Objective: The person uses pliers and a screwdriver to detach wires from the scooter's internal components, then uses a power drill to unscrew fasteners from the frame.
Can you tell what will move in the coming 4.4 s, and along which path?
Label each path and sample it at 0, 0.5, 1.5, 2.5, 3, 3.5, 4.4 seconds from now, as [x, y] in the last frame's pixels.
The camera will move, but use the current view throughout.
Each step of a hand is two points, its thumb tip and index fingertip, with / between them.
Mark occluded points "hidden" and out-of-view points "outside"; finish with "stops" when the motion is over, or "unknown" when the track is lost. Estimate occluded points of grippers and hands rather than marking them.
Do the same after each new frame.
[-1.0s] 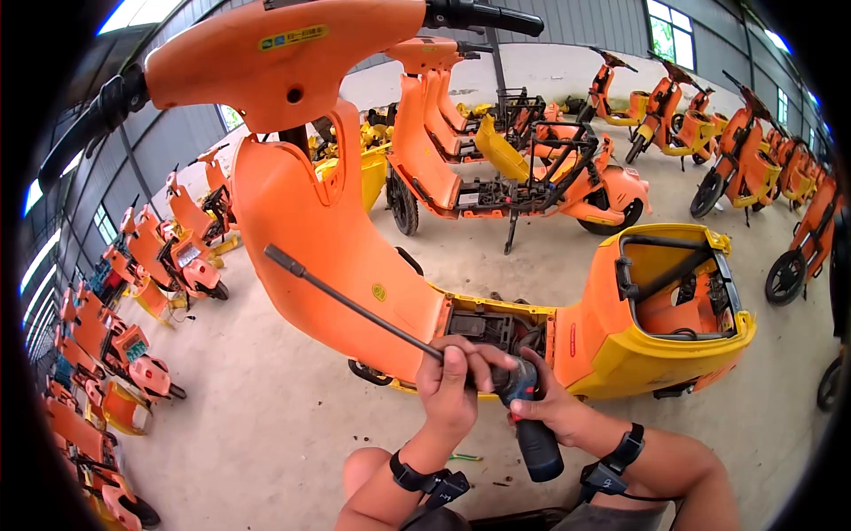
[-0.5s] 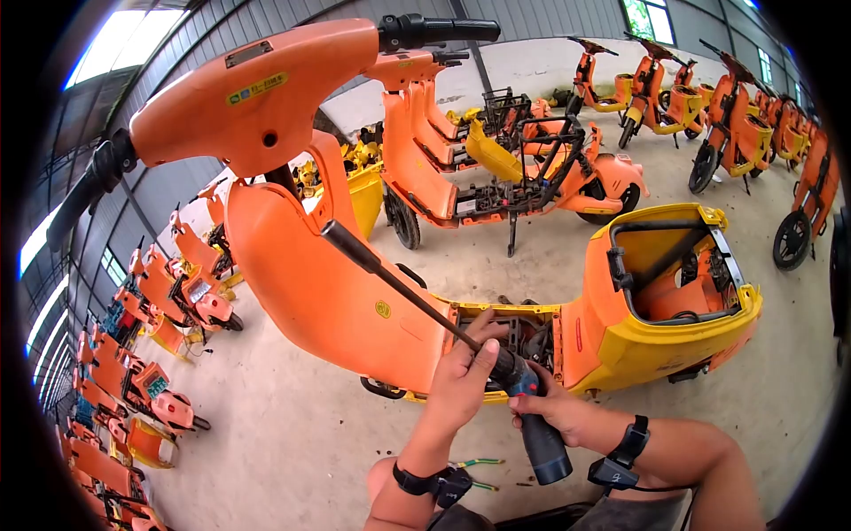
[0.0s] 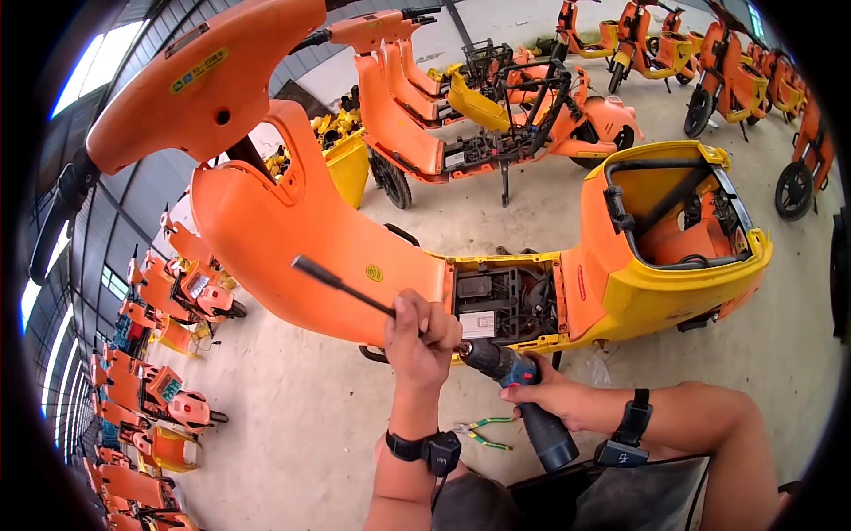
blue cordless drill with long socket bit: [519, 373] [502, 371] [518, 363] [559, 322] [580, 320] [568, 271] [584, 257]
left hand: [390, 297]/[418, 323] [404, 292]/[439, 307] [490, 290]/[495, 317] [480, 314]/[487, 326] [515, 304]/[528, 307] [547, 318]/[541, 283] [581, 300]/[580, 282]
right hand: [502, 395]/[520, 361] [501, 392]/[508, 361] [510, 385]/[518, 363] [564, 339]/[578, 277] [585, 351]/[601, 271] [604, 288]/[549, 236] [604, 282]/[559, 234]

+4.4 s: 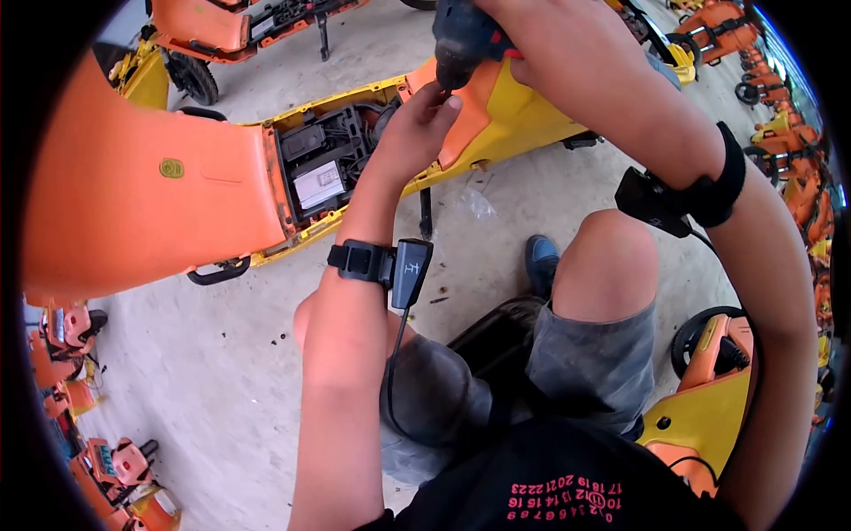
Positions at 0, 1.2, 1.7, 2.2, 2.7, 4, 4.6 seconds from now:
blue cordless drill with long socket bit: [469, 29] [365, 19] [404, 35] [406, 61] [382, 104] [463, 301] [393, 9]
left hand: [463, 98]/[452, 84] [428, 83]/[432, 106] [447, 100]/[450, 107] [442, 126]/[441, 106] [429, 159]/[415, 102] [435, 277]/[467, 230] [366, 161]/[334, 141]
right hand: [526, 41]/outside [442, 20]/[360, 20] [469, 58]/[381, 36] [463, 87]/[376, 83] [442, 111]/[330, 135] [489, 301]/[417, 324] [440, 34]/[333, 26]

